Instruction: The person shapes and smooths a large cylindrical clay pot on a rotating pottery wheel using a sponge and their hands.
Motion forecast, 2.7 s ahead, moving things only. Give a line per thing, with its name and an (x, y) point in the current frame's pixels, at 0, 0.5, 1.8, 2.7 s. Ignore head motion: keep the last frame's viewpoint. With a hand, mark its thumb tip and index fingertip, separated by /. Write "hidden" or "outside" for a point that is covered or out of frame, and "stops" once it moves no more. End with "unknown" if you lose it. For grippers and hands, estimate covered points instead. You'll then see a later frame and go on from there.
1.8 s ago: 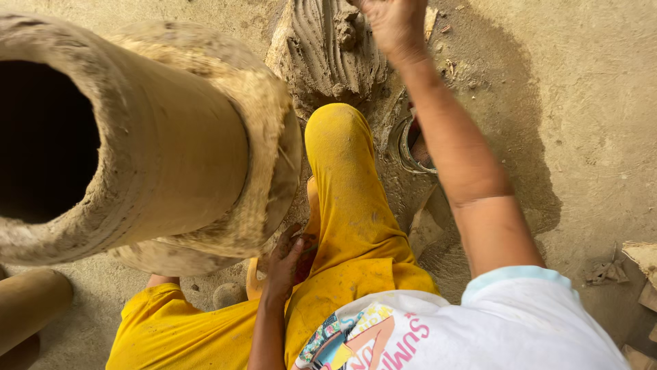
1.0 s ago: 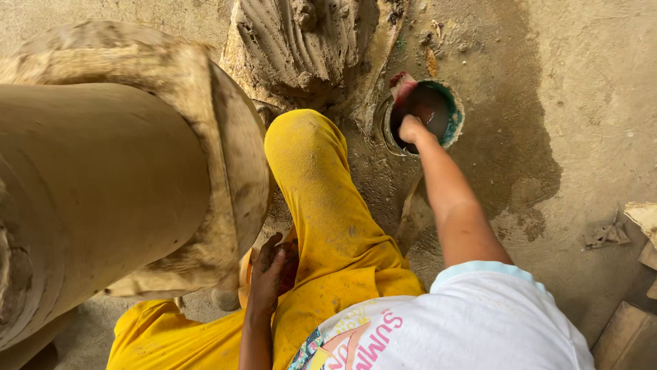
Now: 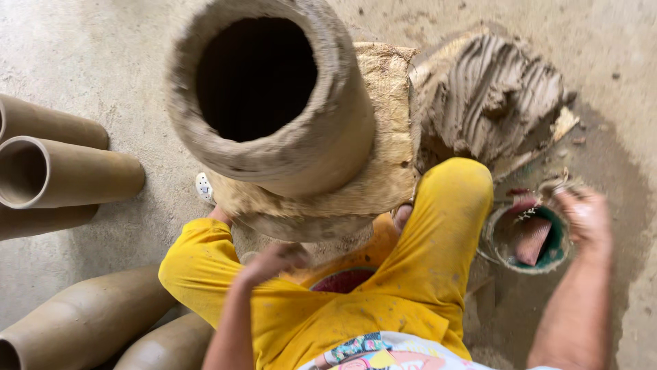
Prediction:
large cylindrical clay pot: (272, 98) (200, 103) (193, 73) (187, 71)
round pottery wheel with burlap cover: (313, 144) (256, 151) (151, 144) (182, 135)
left hand: (295, 250)/(299, 246) (244, 193)/(237, 206) (245, 209)/(251, 205) (210, 185)/(209, 205)
right hand: (548, 191)/(545, 187) (217, 188)/(175, 145) outside outside

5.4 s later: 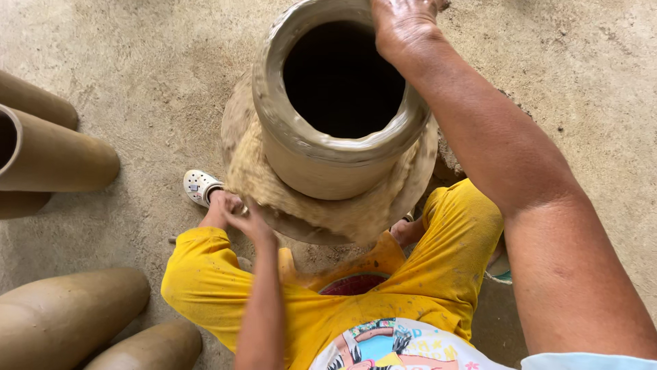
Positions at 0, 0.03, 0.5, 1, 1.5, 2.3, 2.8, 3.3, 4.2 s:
large cylindrical clay pot: (339, 98) (338, 97) (336, 96) (332, 92) (332, 100) (335, 104) (335, 104) (376, 150) (376, 150)
round pottery wheel with burlap cover: (328, 142) (328, 142) (327, 143) (326, 136) (327, 143) (343, 150) stops
left hand: (255, 197)/(230, 206) (243, 186)/(214, 193) (307, 231)/(291, 234) (275, 205)/(276, 205) (372, 258)/(370, 249) (373, 261)/(369, 250) (373, 259)/(369, 248) (345, 268)/(342, 256) (337, 281)/(331, 266)
right hand: (395, 39)/(388, 8) (395, 38)/(390, 12) (397, 47)/outside (396, 55)/outside (384, 65)/(396, 31) (371, 72)/(401, 43) (370, 69)/(404, 37) (476, 97)/(481, 82) (468, 226)/(470, 217)

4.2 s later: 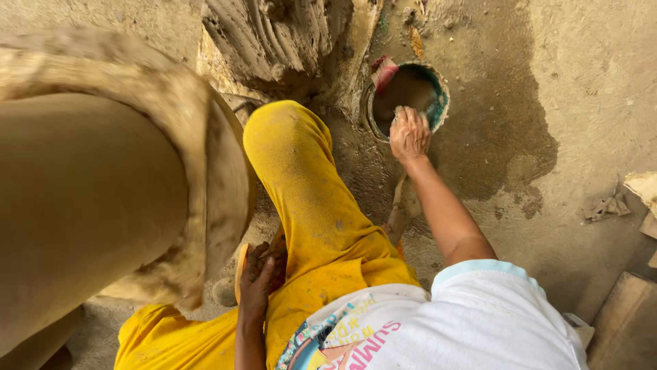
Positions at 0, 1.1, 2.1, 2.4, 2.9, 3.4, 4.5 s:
red smoothing cloth: (384, 73) (384, 73) (384, 73) (384, 73) (384, 73) (384, 73) (408, 144)
left hand: (271, 259)/(267, 245) (279, 256)/(274, 241) (280, 255)/(274, 242) (279, 254)/(274, 238) (284, 253)/(279, 236) (283, 253)/(277, 236) (279, 252)/(271, 237)
right hand: (399, 125)/(399, 114) (397, 192)/(394, 188) (394, 184)/(404, 171) (398, 227)/(411, 202) (444, 199)/(433, 191) (435, 190)/(418, 188) (399, 131)/(408, 132)

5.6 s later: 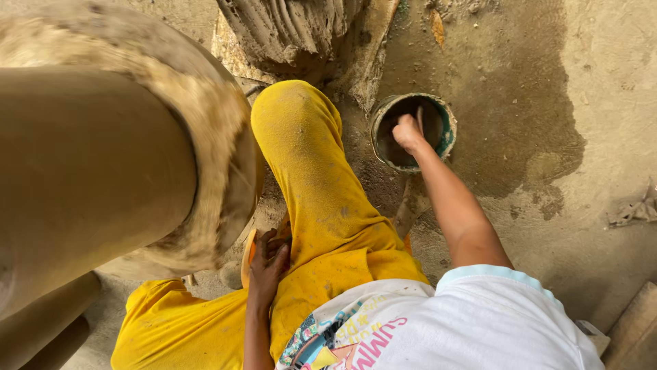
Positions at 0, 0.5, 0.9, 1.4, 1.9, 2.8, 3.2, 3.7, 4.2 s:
red smoothing cloth: hidden hidden hidden hidden hidden (456, 136) (476, 144) (512, 148) (452, 134)
left hand: (285, 247)/(276, 231) (285, 248)/(275, 233) (284, 249)/(273, 233) (282, 250)/(272, 234) (271, 260)/(256, 237) (427, 160)/(440, 116) (471, 152)/(478, 124) (516, 139)/(529, 117) (464, 148)/(458, 139)
right hand: (400, 109)/(392, 121) (404, 107)/(393, 122) (395, 119)/(392, 131) (402, 112)/(401, 119) (393, 118)/(393, 120) (443, 140)/(467, 113) (437, 168)/(462, 167) (418, 154)/(411, 143) (418, 155)/(419, 156)

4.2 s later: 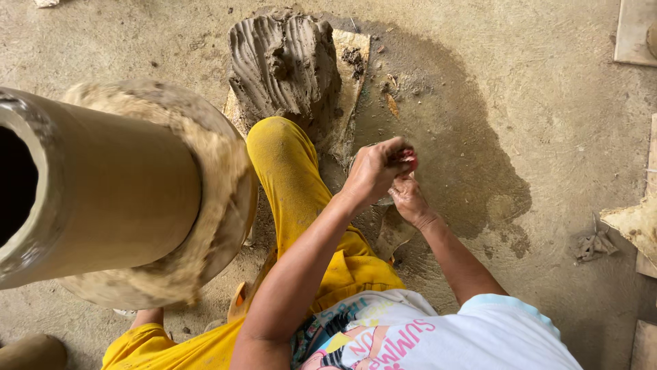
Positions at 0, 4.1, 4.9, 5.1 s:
large cylindrical clay pot: (92, 189) (92, 189) (86, 160) (84, 160)
round pottery wheel with burlap cover: (150, 193) (151, 195) (159, 188) (167, 184)
red smoothing cloth: (409, 161) (4, 90) (93, 106) (94, 107)
left hand: (412, 162)/(407, 156) (123, 263)/(103, 290) (146, 277)/(157, 281) (150, 259)/(155, 272)
right hand: (390, 188)/(391, 190) (9, 114)/outside (57, 78)/(37, 66) (55, 79)/(41, 69)

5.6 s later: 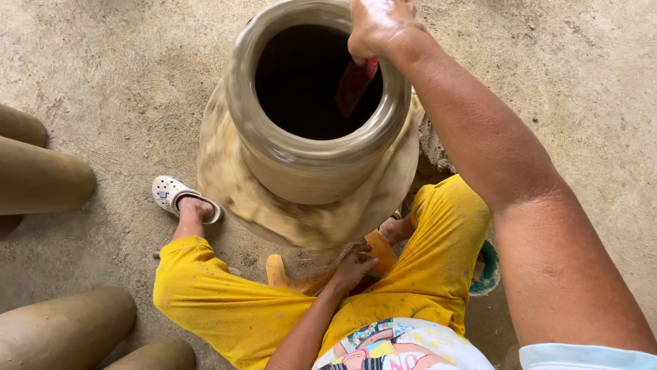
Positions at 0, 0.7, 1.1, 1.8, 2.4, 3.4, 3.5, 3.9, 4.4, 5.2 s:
red smoothing cloth: (355, 82) (368, 74) (367, 72) (371, 81) (370, 81) (363, 82) (365, 84) (366, 83) (366, 83) (371, 84)
left hand: (375, 259)/(369, 247) (376, 274)/(370, 256) (319, 262)/(320, 260) (275, 218)/(260, 223) (252, 208)/(222, 213) (342, 253)/(344, 249) (358, 260)/(359, 256) (364, 265)/(359, 252) (336, 268)/(341, 262) (232, 208)/(204, 223)
right hand: (371, 40)/(367, 23) (372, 39)/(370, 25) (372, 38)/(370, 24) (372, 40)/(372, 27) (377, 43)/(376, 29) (373, 39)/(370, 27) (372, 40)/(371, 28) (372, 43)/(372, 30) (374, 46)/(375, 33) (379, 48)/(381, 37)

